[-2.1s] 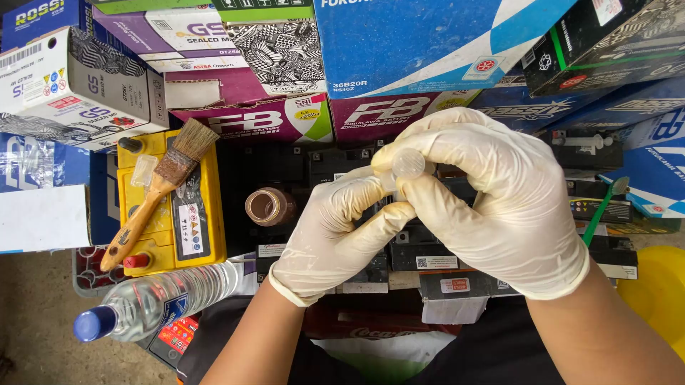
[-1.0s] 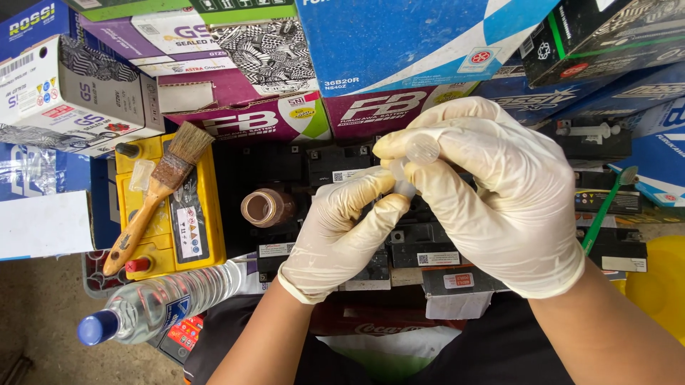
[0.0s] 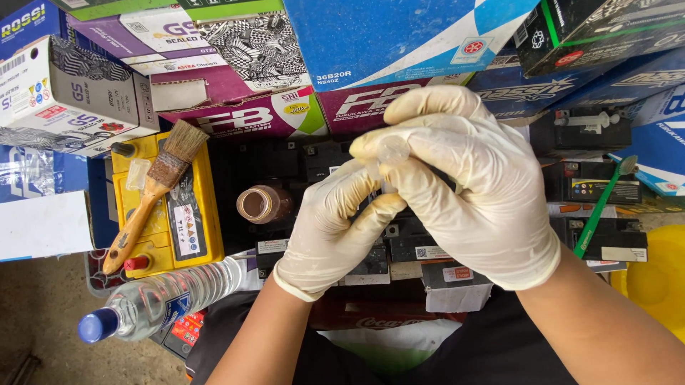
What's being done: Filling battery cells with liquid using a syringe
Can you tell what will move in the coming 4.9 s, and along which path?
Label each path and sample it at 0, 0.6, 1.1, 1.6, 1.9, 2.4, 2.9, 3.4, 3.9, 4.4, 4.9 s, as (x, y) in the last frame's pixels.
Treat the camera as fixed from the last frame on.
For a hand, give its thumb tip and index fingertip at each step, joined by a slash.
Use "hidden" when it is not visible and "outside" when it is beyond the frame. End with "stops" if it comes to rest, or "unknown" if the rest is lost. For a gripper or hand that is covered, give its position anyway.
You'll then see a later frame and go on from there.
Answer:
clear plastic syringe with needle: (389, 169) (389, 159) (382, 154) (388, 163) (382, 160) (386, 160) (391, 153) (399, 145) (405, 138) (410, 124) (469, 129)
left hand: (398, 199)/(403, 176) (399, 194)/(410, 162) (394, 196)/(399, 195) (355, 173)/(388, 165) (360, 171)/(379, 193) (378, 189)/(389, 169) (394, 193)/(391, 151) (398, 192)/(398, 147) (401, 194)/(407, 155) (397, 193)/(412, 151) (321, 196)/(348, 143)
right hand: (391, 158)/(368, 146) (391, 142)/(370, 123) (383, 137)/(358, 121) (386, 128)/(365, 120) (384, 130)/(356, 144) (379, 127)/(365, 140) (392, 134)/(370, 125) (397, 102)/(372, 103) (412, 52)/(372, 60) (411, 114)/(386, 24) (430, 144)/(424, 109)

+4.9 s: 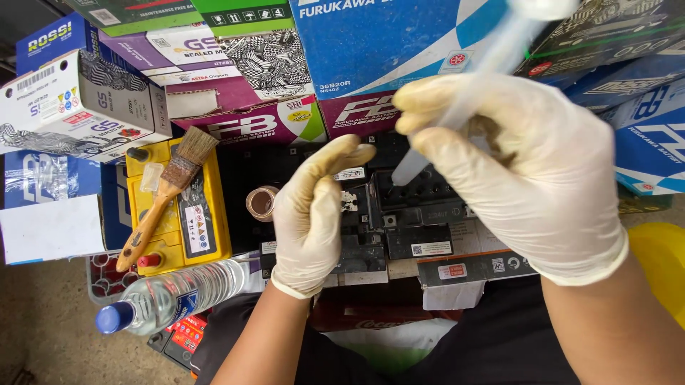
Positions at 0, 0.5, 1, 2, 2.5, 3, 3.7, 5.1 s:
clear plastic syringe with needle: (449, 120) (423, 236) (347, 277) (323, 270) (320, 264) (315, 250) (318, 252) (399, 152)
left hand: (329, 182)/(350, 140) (302, 235)/(343, 224) (291, 237)/(325, 225) (284, 227)/(316, 223) (284, 226)/(312, 225) (288, 226)/(317, 227) (283, 234)/(311, 226) (374, 174)/(390, 145)
right hand: (419, 133)/(414, 105) (440, 249)/(451, 243) outside/(356, 249) (353, 351)/(317, 259) (348, 308)/(322, 256) (346, 271)/(327, 251) (319, 298)/(326, 238) (393, 143)/(392, 142)

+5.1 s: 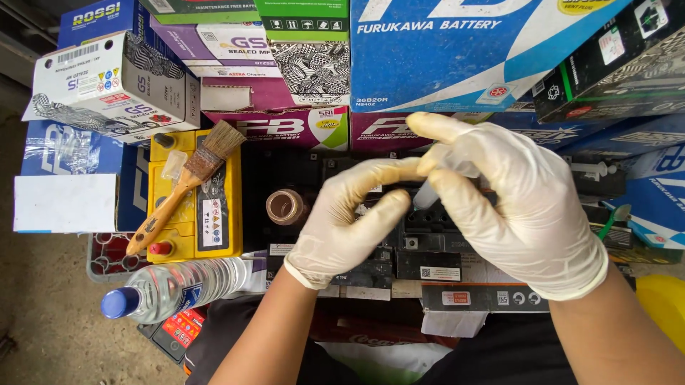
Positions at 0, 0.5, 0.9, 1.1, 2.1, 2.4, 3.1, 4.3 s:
clear plastic syringe with needle: (441, 180) (424, 177) (426, 175) (431, 173) (431, 179) (432, 180) (433, 187) (434, 168)
left hand: (406, 196)/(424, 168) (411, 211)/(418, 190) (415, 210)/(417, 190) (417, 210)/(419, 191) (418, 213)/(417, 192) (418, 214)/(418, 192) (419, 217)/(417, 187) (429, 206)/(439, 194)
right hand: (438, 170)/(433, 167) (422, 164)/(400, 145) (430, 155)/(403, 145) (439, 156)/(410, 143) (446, 163)/(415, 152) (443, 164)/(413, 152) (444, 176)/(426, 164) (446, 148)/(415, 138)

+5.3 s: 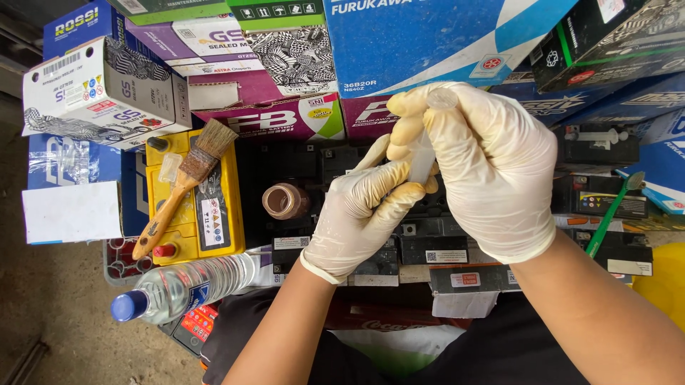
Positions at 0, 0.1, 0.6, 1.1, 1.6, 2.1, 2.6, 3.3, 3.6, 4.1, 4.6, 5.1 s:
clear plastic syringe with needle: (426, 148) (426, 146) (427, 135) (433, 134) (437, 132) (518, 156) (393, 269) (325, 296) (324, 275) (326, 258) (325, 258) (328, 250)
left hand: (417, 192)/(427, 166) (416, 191)/(426, 173) (418, 190)/(431, 173) (418, 192)/(433, 171) (418, 191)/(430, 190) (322, 211)/(347, 182) (335, 245)/(368, 225) (292, 235)/(323, 248) (291, 222)/(325, 232) (289, 215)/(328, 223) stops
right hand: (435, 110)/(402, 102) (432, 108)/(400, 102) (440, 80)/(398, 81) (462, 40)/(414, 32) (422, 156)/(399, 133) (521, 131)/(515, 97) (411, 281)/(408, 255) outside/(312, 269) outside/(305, 261) (334, 329)/(314, 249) (328, 328)/(310, 246) (339, 293)/(318, 248)

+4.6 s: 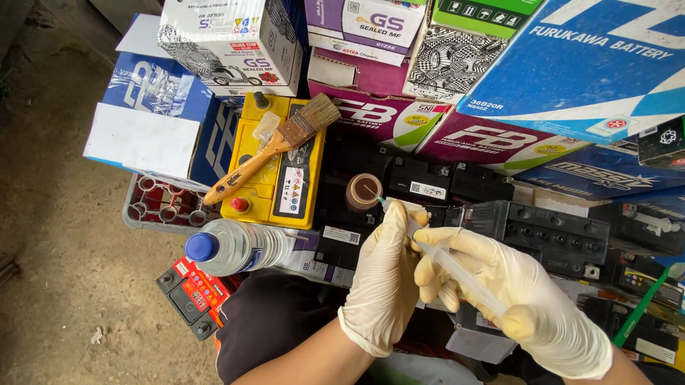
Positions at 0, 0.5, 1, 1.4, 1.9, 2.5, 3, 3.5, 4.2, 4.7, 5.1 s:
clear plastic syringe with needle: (437, 252) (433, 246) (421, 236) (419, 230) (504, 210) outside (668, 200) (620, 197) (568, 197) stops
left hand: (390, 205)/(421, 221) (392, 202)/(423, 221) (394, 205)/(426, 218) (395, 206)/(424, 218) (446, 249)/(475, 239) (492, 138)/(471, 176) (478, 146)/(455, 181) (528, 191)/(538, 180) (535, 222)/(537, 207) (530, 224)/(534, 207) (533, 221)/(541, 206)
right hand: (522, 314)/(415, 238) (488, 287)/(415, 242) (456, 258)/(416, 244) (450, 244)/(417, 243) (560, 230)/(519, 194) outside outside/(675, 162) (649, 181)/(597, 175) (597, 189)/(583, 176) (605, 187)/(578, 178) (610, 183)/(571, 173)

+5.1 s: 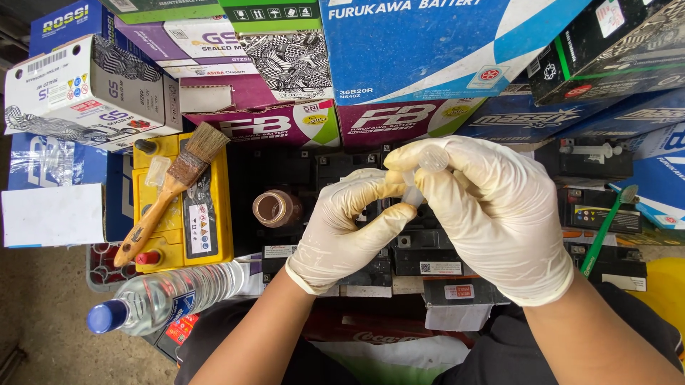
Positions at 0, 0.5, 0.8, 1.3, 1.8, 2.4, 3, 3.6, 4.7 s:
clear plastic syringe with needle: (417, 183) (416, 170) (416, 167) (419, 168) (420, 164) (435, 168) (437, 160) (439, 210) (338, 260)
left hand: (407, 209)/(414, 190) (415, 208)/(419, 195) (415, 208)/(420, 194) (415, 212)/(422, 195) (414, 215)/(426, 199) (419, 219)/(429, 202) (382, 204)/(398, 164) (360, 258)/(410, 223) (295, 222)/(327, 218)
right hand: (424, 168)/(403, 160) (425, 152)/(401, 135) (430, 149)/(403, 132) (428, 140)/(408, 128) (437, 129)/(410, 113) (496, 84)/(451, 60) (427, 175)/(419, 151) (437, 208)/(449, 183) (338, 342)/(335, 248)

